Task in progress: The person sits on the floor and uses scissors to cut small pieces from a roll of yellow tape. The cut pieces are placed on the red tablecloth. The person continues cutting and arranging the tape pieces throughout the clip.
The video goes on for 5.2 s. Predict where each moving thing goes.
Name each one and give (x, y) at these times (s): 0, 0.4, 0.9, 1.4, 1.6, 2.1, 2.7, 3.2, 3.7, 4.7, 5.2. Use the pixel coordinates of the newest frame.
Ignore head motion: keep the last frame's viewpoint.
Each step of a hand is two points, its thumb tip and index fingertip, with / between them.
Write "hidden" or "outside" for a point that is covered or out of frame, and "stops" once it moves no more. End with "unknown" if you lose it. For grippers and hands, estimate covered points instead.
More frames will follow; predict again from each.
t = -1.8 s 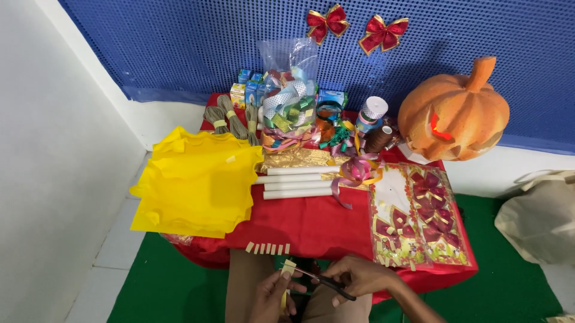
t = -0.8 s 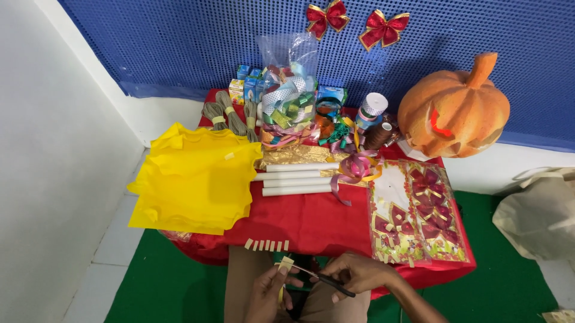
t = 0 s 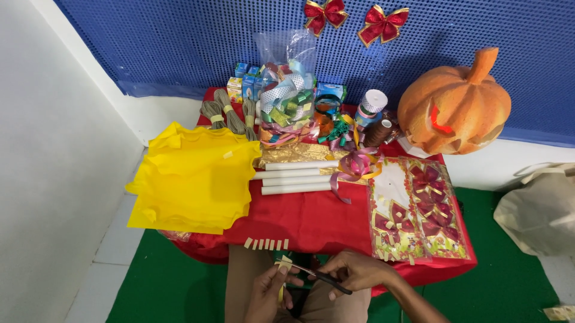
black-handled scissors: (318, 275) (318, 276) (319, 276) (318, 276) (318, 276) (316, 274) (314, 276) (320, 258) (299, 239) (288, 217) (293, 229)
roll of yellow tape: (281, 287) (280, 287) (280, 287) (280, 287) (279, 287) (278, 287) (260, 273) (257, 274) (269, 274) (288, 291) (294, 282)
small yellow tape piece: hidden hidden hidden hidden hidden hidden (284, 273) (278, 264) (288, 263) (296, 236) (294, 247)
left hand: (284, 263)/(299, 271) (282, 263)/(296, 271) (283, 262)/(297, 271) (282, 262)/(297, 271) (282, 263)/(297, 271) (282, 264)/(296, 271) (278, 268)/(277, 271) (273, 264)/(274, 265) (282, 263)/(284, 266) (291, 279)/(300, 262) (300, 260)/(307, 250)
right hand: (329, 298)/(310, 283) (329, 298)/(316, 289) (329, 298)/(310, 286) (328, 297)/(311, 284) (328, 297)/(309, 284) (326, 295)/(310, 280) (341, 279)/(312, 264) (310, 279)/(315, 267) (290, 260)/(291, 248) (295, 237)/(293, 226) (296, 251)/(298, 239)

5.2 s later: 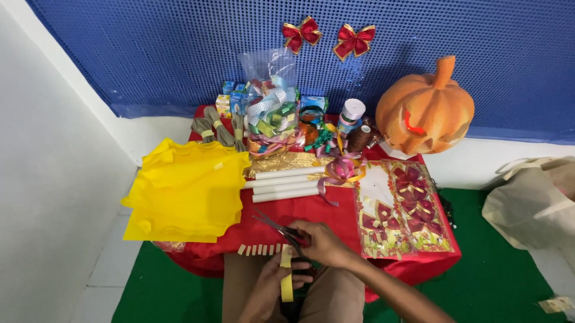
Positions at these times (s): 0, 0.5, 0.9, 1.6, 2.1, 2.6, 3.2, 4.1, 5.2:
black-handled scissors: (283, 231) (288, 236) (289, 238) (310, 258) (314, 270) (310, 270) stops
left hand: (292, 260)/(298, 251) (294, 273)/(298, 258) (299, 275)/(302, 258) (279, 266)/(292, 262) (276, 266)/(290, 265) (273, 264)/(286, 260) (272, 264)/(288, 266) stops
right hand: (287, 251)/(289, 239) (295, 259)/(290, 249) (297, 264)/(295, 256) (320, 285)/(308, 267) (328, 293)/(309, 277) (321, 293)/(303, 275) (322, 291)/(302, 272) stops

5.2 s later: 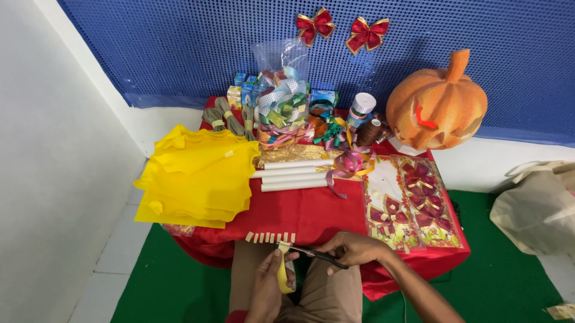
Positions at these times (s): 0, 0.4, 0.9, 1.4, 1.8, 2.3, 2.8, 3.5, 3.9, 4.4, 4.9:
black-handled scissors: (314, 254) (312, 254) (312, 253) (316, 241) (315, 250) (314, 259) (312, 272) (295, 234) (296, 222) (289, 226) (296, 235)
roll of yellow tape: (285, 273) (283, 273) (280, 272) (278, 272) (262, 267) (260, 261) (258, 259) (268, 266) (280, 280) (284, 284) (291, 285)
small yellow tape piece: hidden hidden hidden (287, 229) (283, 247) (282, 259) (278, 255) (290, 260) (303, 238) (301, 242) hidden
left hand: (277, 249)/(291, 252) (276, 249)/(288, 251) (276, 250)/(288, 249) (277, 250)/(290, 247) (270, 247)/(276, 247) (279, 261)/(272, 243) (275, 254)/(268, 244) (285, 261)/(278, 253) (286, 266)/(287, 258) (291, 266)/(291, 258) (293, 272)/(300, 258)
right hand: (328, 274)/(308, 258) (326, 274)/(308, 257) (324, 274)/(307, 257) (327, 264)/(312, 247) (338, 252)/(314, 237) (333, 258)/(313, 243) (342, 273)/(322, 265) (291, 254)/(291, 243) (302, 235)/(297, 225) (309, 236)/(295, 225) (297, 255)/(297, 241)

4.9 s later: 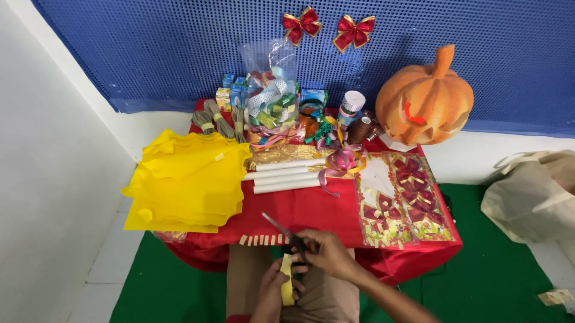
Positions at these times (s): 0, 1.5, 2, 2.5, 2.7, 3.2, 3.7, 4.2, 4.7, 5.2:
black-handled scissors: (290, 236) (320, 268) (315, 269) (315, 269) (314, 268) (314, 266) (313, 266) (312, 273) (310, 239) (306, 231)
roll of yellow tape: (287, 286) (284, 280) (282, 280) (281, 280) (280, 279) (279, 279) (264, 276) (261, 268) (270, 273) (276, 274)
small yellow tape piece: hidden hidden hidden hidden hidden (282, 251) (281, 258) (282, 262) (288, 259) (294, 258)
left hand: (288, 273)/(295, 259) (283, 256)/(296, 262) (283, 256)/(296, 264) (282, 256)/(295, 264) (282, 256)/(295, 263) (281, 256)/(293, 262) (269, 254)/(279, 257) (278, 261)/(280, 259) (282, 261)/(284, 260) (288, 260)/(288, 261)
right hand: (292, 257)/(291, 243) (331, 292)/(322, 278) (325, 292)/(316, 280) (324, 290)/(313, 280) (324, 290)/(314, 279) (323, 287)/(311, 276) (331, 275)/(313, 271) (341, 279)/(323, 274) (296, 259)/(296, 247) (298, 249)/(296, 239)

